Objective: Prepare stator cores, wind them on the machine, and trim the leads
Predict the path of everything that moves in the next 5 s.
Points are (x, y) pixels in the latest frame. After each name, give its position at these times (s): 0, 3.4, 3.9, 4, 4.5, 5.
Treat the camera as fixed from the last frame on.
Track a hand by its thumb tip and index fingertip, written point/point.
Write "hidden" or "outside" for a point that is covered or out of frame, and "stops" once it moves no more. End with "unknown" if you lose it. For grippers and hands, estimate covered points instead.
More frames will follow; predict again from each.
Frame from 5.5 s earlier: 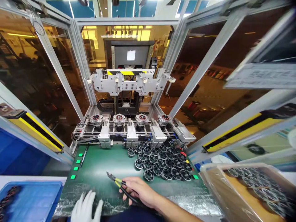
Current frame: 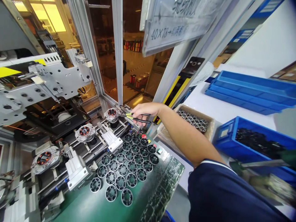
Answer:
green-handled cutting pliers: (133, 117) outside stops
copper-wound stator: (44, 158) hidden hidden (54, 172) (27, 210) outside

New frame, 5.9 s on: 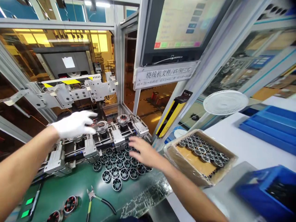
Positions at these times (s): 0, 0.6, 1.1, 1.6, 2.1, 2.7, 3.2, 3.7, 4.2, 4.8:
copper-wound stator: (100, 125) (82, 173) outside stops
copper-wound stator: (123, 118) (123, 119) (103, 160) outside stops
unwound stator core with black insert: (117, 184) (117, 184) (117, 184) (117, 184) (110, 203) outside outside (44, 146) (47, 146) (47, 148)
right hand: (130, 154)/(127, 145) (122, 123)/(125, 122) (104, 167)/(104, 166) outside/(86, 220) (110, 209)/(112, 209) outside outside (46, 150)/(45, 151) (48, 149)/(49, 148) (55, 146)/(49, 149)

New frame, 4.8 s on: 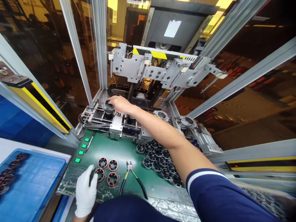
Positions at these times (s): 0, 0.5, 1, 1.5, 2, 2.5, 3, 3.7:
unwound stator core with black insert: (148, 163) (148, 163) (149, 160) (145, 122) (137, 105) stops
left hand: (95, 175)/(92, 167) (95, 173)/(94, 165) (98, 170)/(96, 162) (97, 172)/(94, 164) (96, 173)/(93, 165) (97, 172)/(95, 164) (97, 170)/(94, 162) (99, 168)/(96, 159)
right hand: (115, 105)/(109, 105) (125, 121)/(118, 116) (155, 167)/(149, 165) (148, 127)/(145, 126) (136, 109)/(137, 108) (138, 108)/(135, 108) (146, 119)/(138, 113) (158, 170)/(155, 166)

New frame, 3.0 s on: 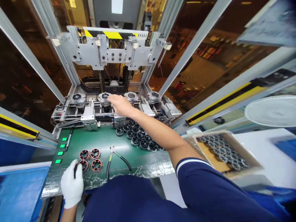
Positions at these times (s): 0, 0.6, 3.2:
unwound stator core with black insert: (135, 141) (135, 142) (131, 93)
right hand: (115, 105)/(107, 102) (135, 147)/(133, 145) (137, 96)/(130, 95)

